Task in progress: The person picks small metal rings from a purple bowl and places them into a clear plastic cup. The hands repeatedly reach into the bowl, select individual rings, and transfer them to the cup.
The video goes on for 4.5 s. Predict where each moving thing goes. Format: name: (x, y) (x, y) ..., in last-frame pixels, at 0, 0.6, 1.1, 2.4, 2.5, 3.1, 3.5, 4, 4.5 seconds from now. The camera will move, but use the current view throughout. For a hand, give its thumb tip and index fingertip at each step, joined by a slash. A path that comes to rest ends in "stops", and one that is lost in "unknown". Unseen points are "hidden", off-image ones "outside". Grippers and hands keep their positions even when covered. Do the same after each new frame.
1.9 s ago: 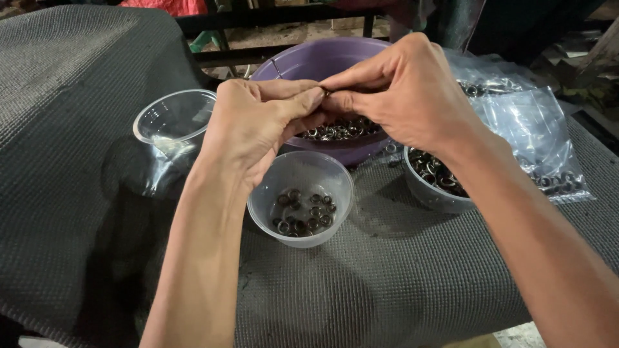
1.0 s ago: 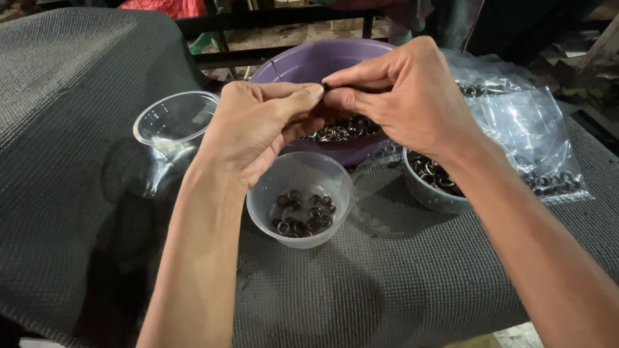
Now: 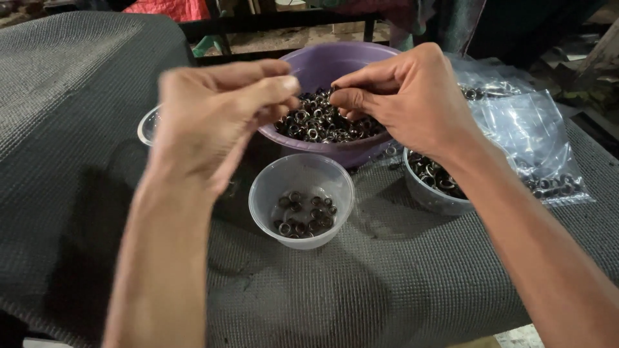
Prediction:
small dark metal ring: (334, 89) (329, 94) (329, 87) (335, 98) (336, 95) (327, 92) (300, 74) hidden hidden
left hand: (292, 89)/(292, 76) (213, 109)/(195, 102) (314, 97)/(313, 96) (333, 101)/(326, 101) (330, 99)/(327, 102) (326, 97)/(329, 93) (295, 85)/(294, 77) (203, 111)/(185, 94) (344, 107)/(332, 83)
right hand: (329, 102)/(330, 90) (329, 107)/(328, 95) (327, 100)/(326, 83) (325, 108)/(334, 69) (326, 107)/(332, 80) (327, 104)/(330, 94) (333, 95)/(335, 93) (334, 94)/(332, 89) (331, 100)/(330, 96)

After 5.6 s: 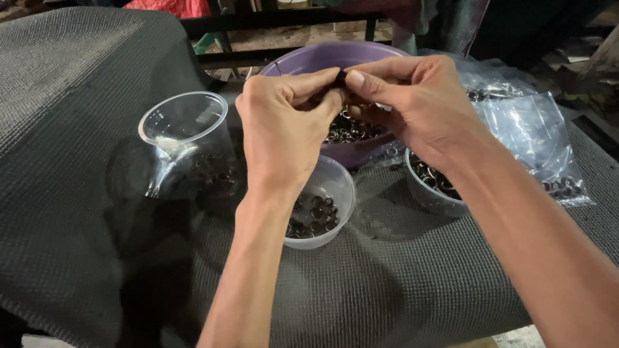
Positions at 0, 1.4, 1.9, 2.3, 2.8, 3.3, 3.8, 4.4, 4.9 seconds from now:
small dark metal ring: (340, 77) (316, 91) (321, 79) (325, 83) (305, 155) hidden hidden hidden hidden
left hand: (343, 90)/(339, 66) (335, 96)/(326, 87) (328, 86)/(321, 69) (329, 95)/(325, 75) (312, 167)/(308, 150) (318, 118)/(315, 103) (323, 124)/(317, 108) (324, 209)/(307, 177) (292, 121)/(298, 86)
right hand: (347, 80)/(343, 81) (333, 86)/(337, 88) (335, 88)/(329, 75) (330, 88)/(324, 97) (329, 112)/(374, 107) (324, 122)/(331, 110) (324, 124)/(322, 119) (343, 99)/(338, 94) (365, 123)/(387, 115)

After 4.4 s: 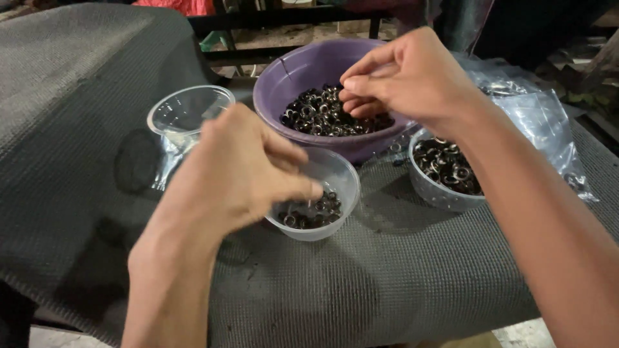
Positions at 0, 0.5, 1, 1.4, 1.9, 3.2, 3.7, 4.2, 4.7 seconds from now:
bunch of small dark metal rings: hidden hidden hidden hidden hidden hidden (345, 105) (352, 69) (343, 74)
left hand: (327, 198)/(310, 168) (295, 116)/(301, 81) (343, 127)/(330, 111) (345, 100)/(320, 97) (331, 117)/(318, 112) (308, 86)/(323, 83) (279, 80)/(310, 89) (358, 82)/(350, 66) (346, 77)/(337, 63)
right hand: (346, 92)/(340, 88) (367, 117)/(388, 110) (360, 118)/(376, 104) (353, 104)/(363, 112) (346, 98)/(366, 99) (343, 132)/(329, 128) (345, 105)/(340, 103) (356, 73)/(354, 67) (349, 76)/(344, 68)

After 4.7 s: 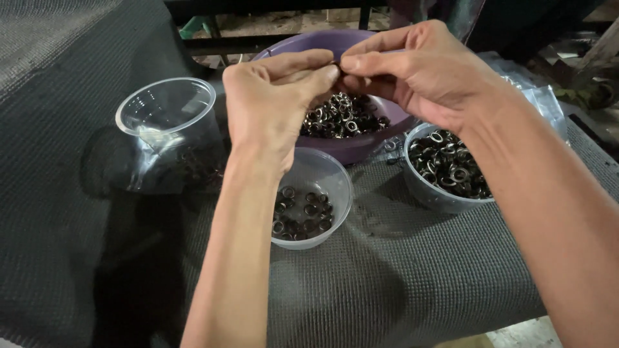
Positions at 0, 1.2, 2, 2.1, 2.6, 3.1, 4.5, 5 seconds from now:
bunch of small dark metal rings: (338, 68) (327, 65) (326, 74) (326, 73) (325, 71) (326, 72) (333, 71) (345, 63)
left hand: (342, 71)/(332, 56) (329, 66)/(319, 48) (341, 79)/(321, 67) (330, 83)/(330, 69) (328, 75)/(325, 65) (318, 73)/(309, 51) (333, 80)/(331, 70) (337, 80)/(331, 66)
right hand: (345, 70)/(339, 62) (338, 75)/(335, 62) (336, 71)/(326, 70) (319, 79)/(315, 76) (320, 89)/(321, 75) (326, 82)/(329, 63) (332, 88)/(334, 70) (343, 78)/(341, 60)

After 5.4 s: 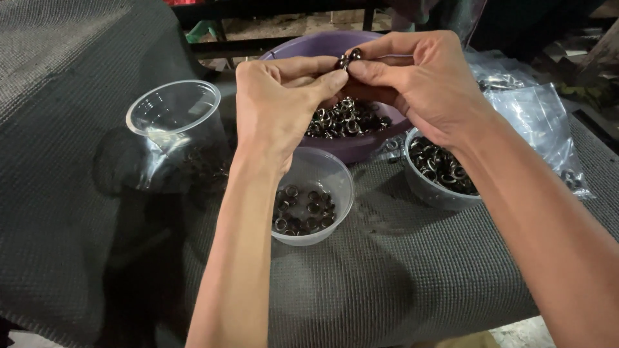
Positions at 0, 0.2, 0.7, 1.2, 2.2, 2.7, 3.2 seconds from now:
small shiny metal ring: hidden hidden hidden (327, 77) (330, 64) (330, 62) (342, 53)
left hand: (349, 76)/(342, 63) (345, 70)/(335, 50) (339, 75)/(339, 68) (335, 91)/(329, 56) (332, 66)/(328, 53) (329, 63)/(323, 56) (322, 69)/(320, 57)
right hand: (349, 70)/(347, 60) (351, 66)/(351, 62) (351, 66)/(351, 62) (357, 63)/(353, 55) (356, 82)/(351, 73) (326, 75)/(325, 57) (334, 70)/(339, 50)

